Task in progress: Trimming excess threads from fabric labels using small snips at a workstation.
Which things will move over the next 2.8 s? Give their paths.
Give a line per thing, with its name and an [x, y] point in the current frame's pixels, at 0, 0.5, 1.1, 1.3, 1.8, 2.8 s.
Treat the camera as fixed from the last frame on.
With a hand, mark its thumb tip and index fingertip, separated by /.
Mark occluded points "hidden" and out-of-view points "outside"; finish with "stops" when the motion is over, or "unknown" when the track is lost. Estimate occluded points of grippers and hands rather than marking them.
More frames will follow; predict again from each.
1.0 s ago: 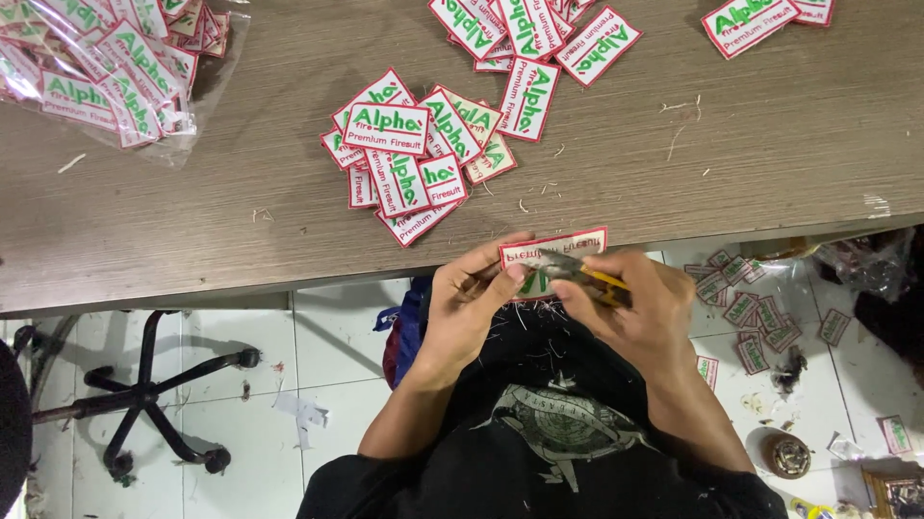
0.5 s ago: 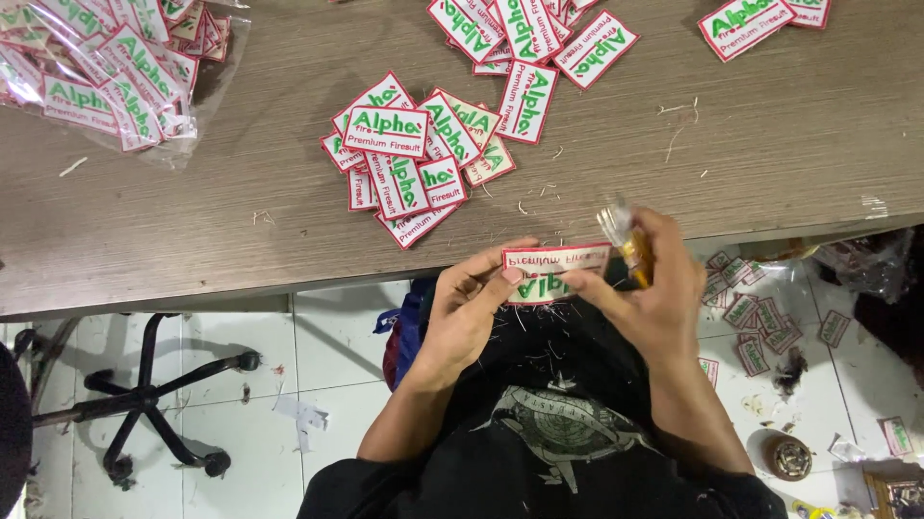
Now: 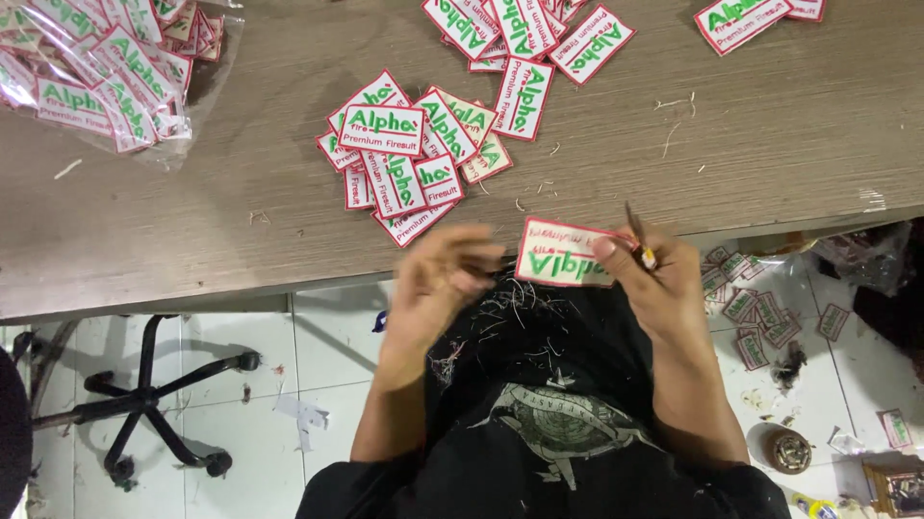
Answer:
red-bordered Alpha fabric label: [569, 254] [556, 271] [531, 257] [561, 274] [554, 264] [560, 280]
yellow-handled thread snips: [642, 245] [618, 254] [707, 217] [637, 251] [578, 256] [575, 267]
left hand: [479, 279]/[488, 230] [541, 273]/[542, 254] [515, 254]/[513, 245] [535, 270]/[526, 260] [524, 260]/[529, 246] [521, 276]/[533, 267]
right hand: [585, 233]/[601, 259] [566, 242]/[577, 261] [701, 215]/[663, 248] [589, 243]/[591, 253] [559, 265]/[578, 234] [560, 282]/[575, 254]

